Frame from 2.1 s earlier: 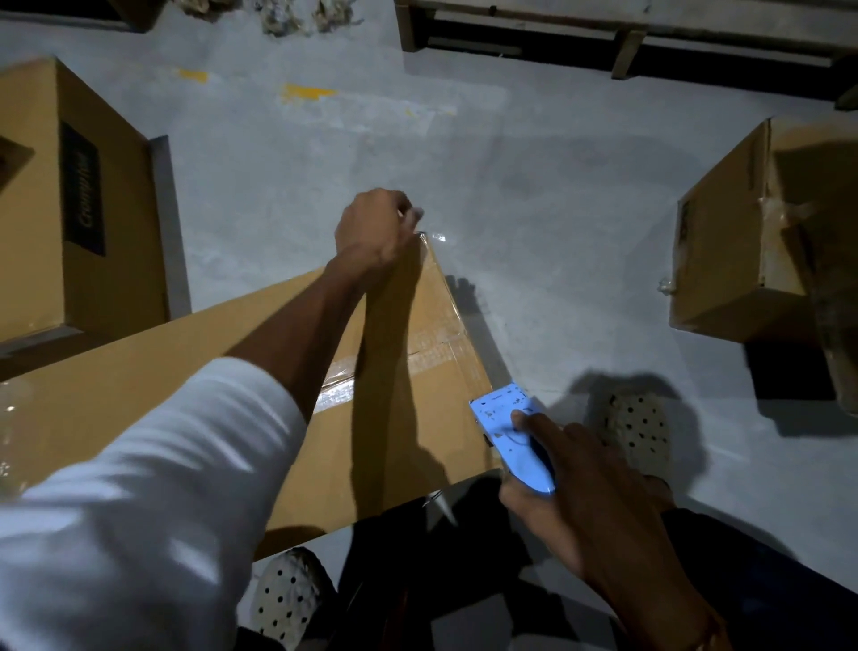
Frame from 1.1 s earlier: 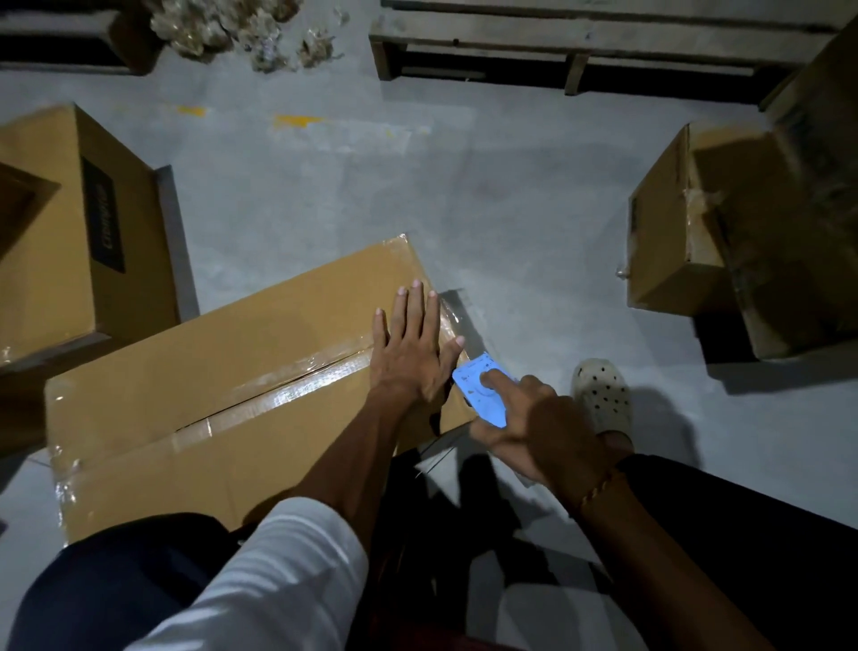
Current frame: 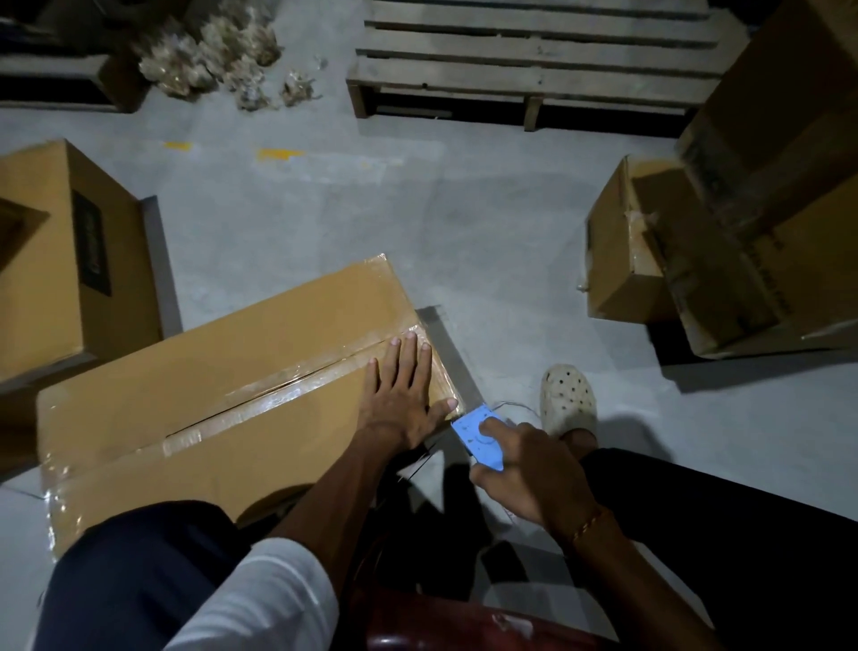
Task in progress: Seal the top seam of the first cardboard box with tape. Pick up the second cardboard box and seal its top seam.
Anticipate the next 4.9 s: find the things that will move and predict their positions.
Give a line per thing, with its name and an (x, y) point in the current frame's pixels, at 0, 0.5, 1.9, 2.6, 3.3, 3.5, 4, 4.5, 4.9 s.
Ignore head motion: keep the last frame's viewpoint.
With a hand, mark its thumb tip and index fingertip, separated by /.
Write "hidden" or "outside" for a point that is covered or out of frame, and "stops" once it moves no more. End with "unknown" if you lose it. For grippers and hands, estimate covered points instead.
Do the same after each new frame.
long taped cardboard box: (248, 405) (255, 400) (266, 369) (235, 388) (107, 441) (0, 487) outside stops
blue tape dispenser with tape roll: (480, 439) (507, 510) (484, 409) (526, 346) (398, 366) (310, 392) (285, 400) (816, 396) hidden
left hand: (454, 394)/(422, 342) (462, 405)/(426, 347) (432, 309)/(418, 303) (451, 388)/(455, 363) (326, 382)/(323, 356) (259, 399)/(250, 388) (211, 389)/(207, 393) (586, 129)/(579, 157) unknown
right hand: (471, 463)/(480, 427) (484, 496)/(500, 493) (501, 387)/(484, 386) (537, 315)/(518, 299) (407, 340)/(395, 329) (313, 365)/(313, 355) (292, 372)/(286, 360) outside/(808, 308) unknown

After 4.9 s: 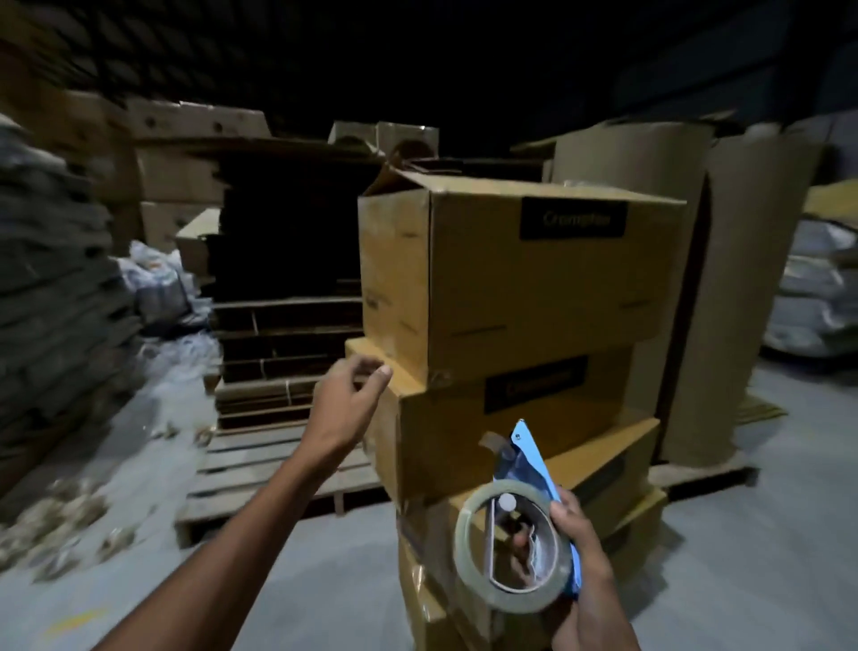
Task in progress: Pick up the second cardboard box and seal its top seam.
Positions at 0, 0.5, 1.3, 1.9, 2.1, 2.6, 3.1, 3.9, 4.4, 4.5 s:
blue tape dispenser with tape roll: (519, 529) (513, 412) (545, 380) (464, 411) (374, 421) (133, 545) outside outside outside outside
Crompton cardboard box with worn flaps: (516, 275) (523, 278) (517, 268) (402, 279) (292, 277) outside outside outside outside outside
left hand: (388, 366)/(387, 364) (454, 186)/(404, 164) (421, 162)/(443, 144) (77, 113)/(94, 78) outside outside outside outside outside outside
right hand: (533, 525)/(520, 485) (538, 397)/(516, 391) (581, 361)/(549, 357) (502, 398)/(465, 385) (409, 402)/(386, 393) (166, 518)/(155, 503) outside outside outside outside

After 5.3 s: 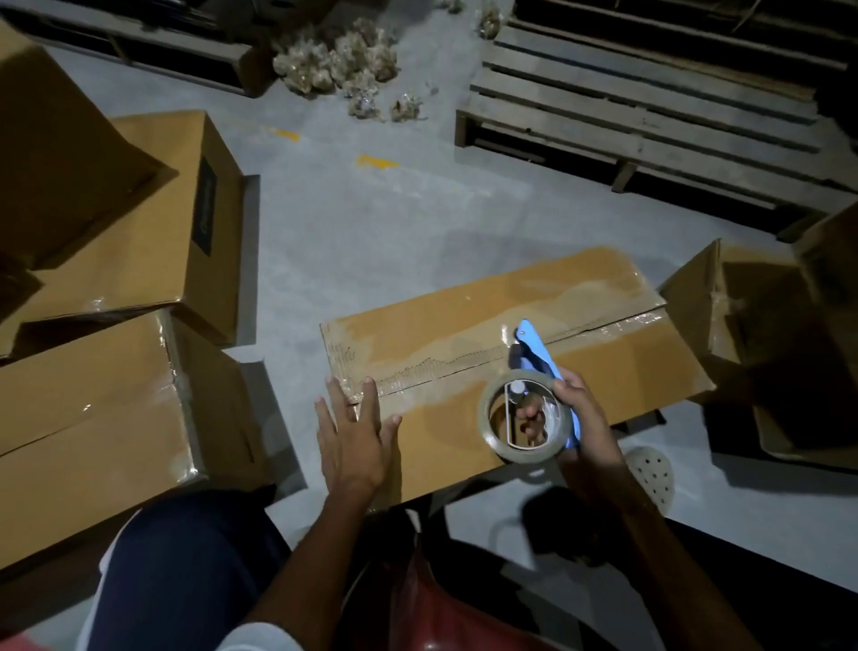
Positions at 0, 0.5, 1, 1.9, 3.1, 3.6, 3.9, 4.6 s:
blue tape dispenser with tape roll: (528, 400) (450, 348) (446, 358) (474, 327) (465, 336) (480, 332) stops
Crompton cardboard box with worn flaps: (503, 360) (500, 337) (468, 340) (468, 340) (468, 340) (468, 340) (468, 340) (461, 339)
left hand: (394, 413)/(368, 378) (368, 379)/(352, 345) (360, 302)/(398, 348) (296, 348)/(311, 352) (292, 358)/(304, 369) (310, 357)/(322, 361) (312, 365)/(322, 371) (317, 365)/(325, 373)
right hand: (549, 381)/(534, 367) (456, 321)/(439, 323) (446, 333)/(420, 316) (501, 344)/(461, 319) (484, 351)/(447, 326) (504, 344)/(463, 319) (497, 344)/(458, 322) (496, 347)/(458, 326)

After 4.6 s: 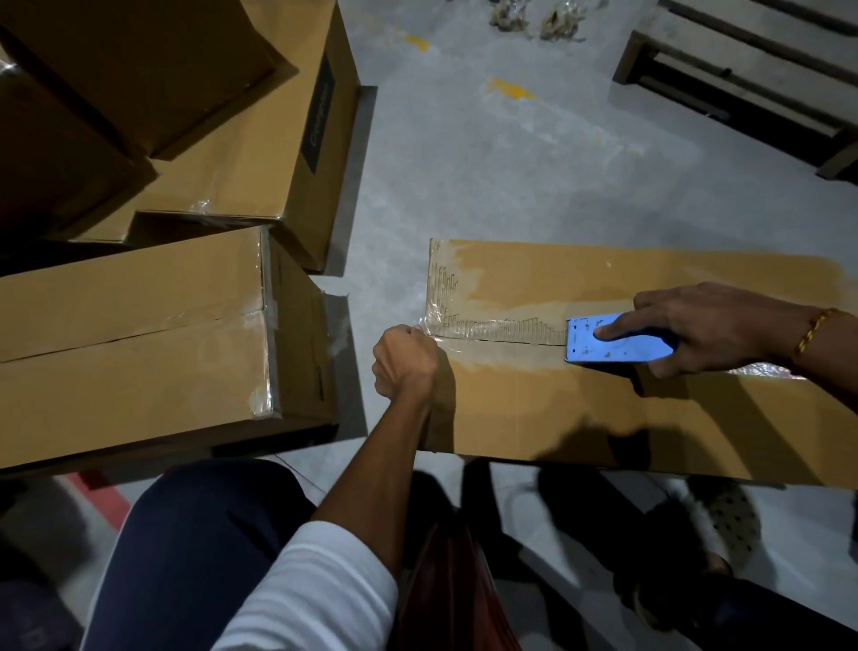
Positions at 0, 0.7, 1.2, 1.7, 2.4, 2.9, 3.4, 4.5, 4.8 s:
blue tape dispenser with tape roll: (613, 341) (610, 339) (585, 320) (548, 316) (656, 370) (691, 394) (705, 397) (809, 476) (810, 475)
Crompton cardboard box with worn flaps: (637, 369) (664, 372) (657, 357) (611, 351) (611, 352) (633, 368) (634, 367) (638, 366) (599, 358)
left hand: (410, 326)/(415, 336) (445, 329)/(430, 339) (421, 274)/(418, 289) (460, 262)/(429, 229) (503, 319)/(493, 278) (600, 408)/(577, 343) (586, 384)/(543, 307) (632, 438)/(622, 374) (766, 579)/(704, 461)
right hand: (638, 363)/(591, 324) (627, 361)/(588, 323) (593, 344)/(571, 311) (550, 341)/(540, 315) (657, 398)/(637, 365) (692, 425)/(670, 378) (714, 420)/(683, 372) (838, 530)/(790, 458) (827, 519)/(787, 453)

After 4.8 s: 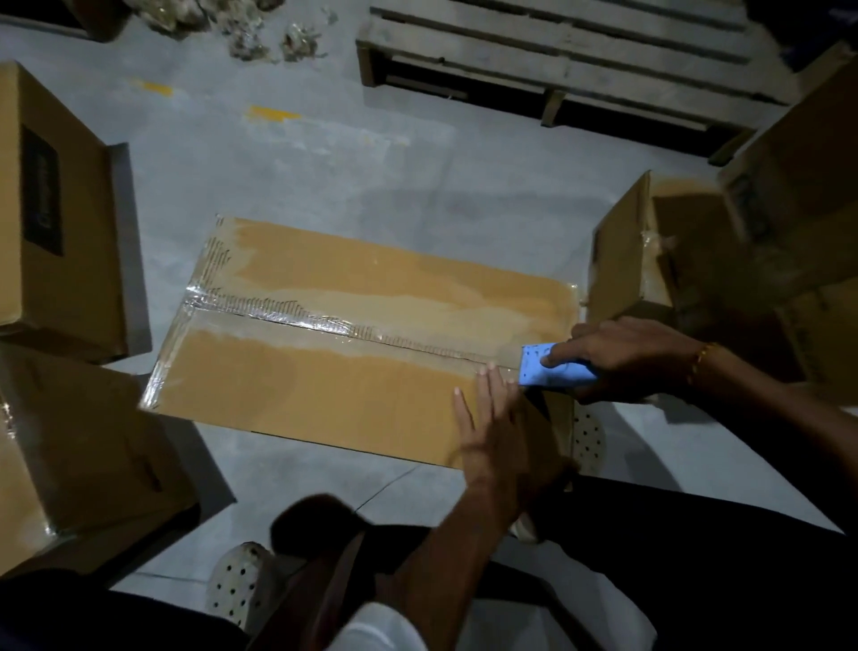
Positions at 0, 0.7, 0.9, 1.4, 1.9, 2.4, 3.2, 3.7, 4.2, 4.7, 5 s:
blue tape dispenser with tape roll: (552, 366) (401, 375) (391, 372) (430, 413) (430, 411) (456, 455) (466, 398) (492, 432) (445, 334) (402, 331) (412, 408)
Crompton cardboard box with worn flaps: (375, 340) (301, 276) (296, 268) (294, 272) (296, 271) (299, 270) (318, 286) (394, 307) (387, 265) (324, 268) (305, 282)
left hand: (561, 460)/(500, 387) (378, 456)/(359, 357) (393, 429)/(368, 342) (393, 430)/(372, 341) (393, 427)/(374, 341) (422, 388)/(390, 341) (329, 392)/(263, 359) (354, 344)/(345, 311) (240, 320)/(193, 287) (342, 457)/(272, 412) (360, 470)/(362, 481)
right hand: (568, 395)/(538, 356) (394, 405)/(401, 370) (384, 398)/(389, 360) (432, 445)/(443, 414) (426, 438)/(434, 400) (434, 448)/(442, 439) (480, 359)/(444, 357) (511, 404)/(474, 401) (464, 312)/(457, 308) (416, 294)/(405, 298) (420, 365)/(395, 364)

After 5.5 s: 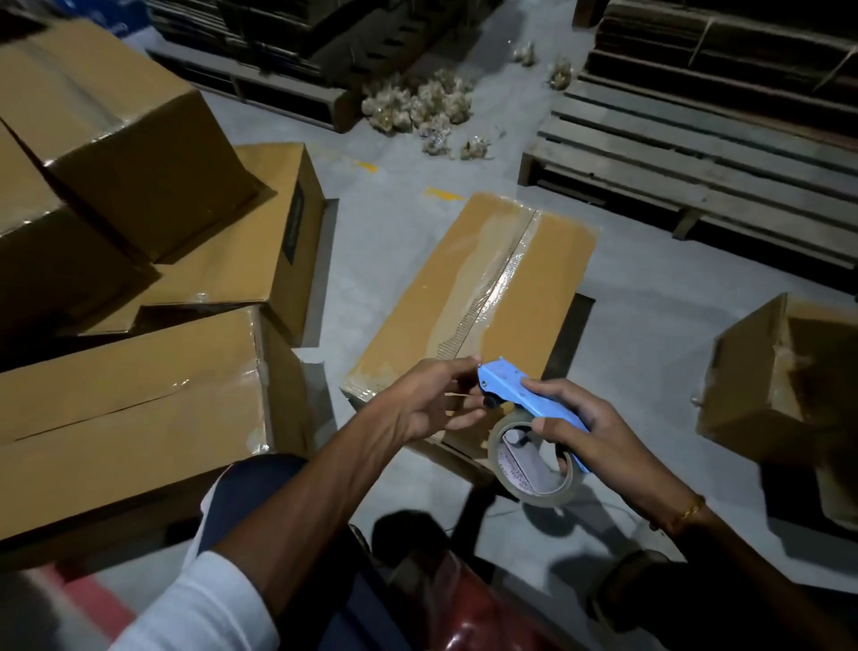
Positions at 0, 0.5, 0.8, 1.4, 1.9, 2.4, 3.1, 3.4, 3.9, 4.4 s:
blue tape dispenser with tape roll: (534, 427) (477, 409) (460, 416) (478, 477) (479, 469) (484, 464) (491, 469) (488, 456) (491, 469) (491, 468)
left hand: (487, 362)/(490, 380) (442, 376)/(446, 381) (413, 390)/(419, 390) (323, 383)/(325, 388) (330, 383)/(334, 388) (341, 380)/(338, 389) (349, 383)/(342, 395) stops
right hand: (536, 422)/(521, 389) (482, 442)/(470, 391) (469, 455)/(451, 397) (504, 523)/(477, 469) (502, 514)/(476, 470) (515, 505)/(486, 453) (503, 505)/(484, 454) (500, 499)/(480, 444) (505, 510)/(489, 466) (505, 506)/(489, 463)

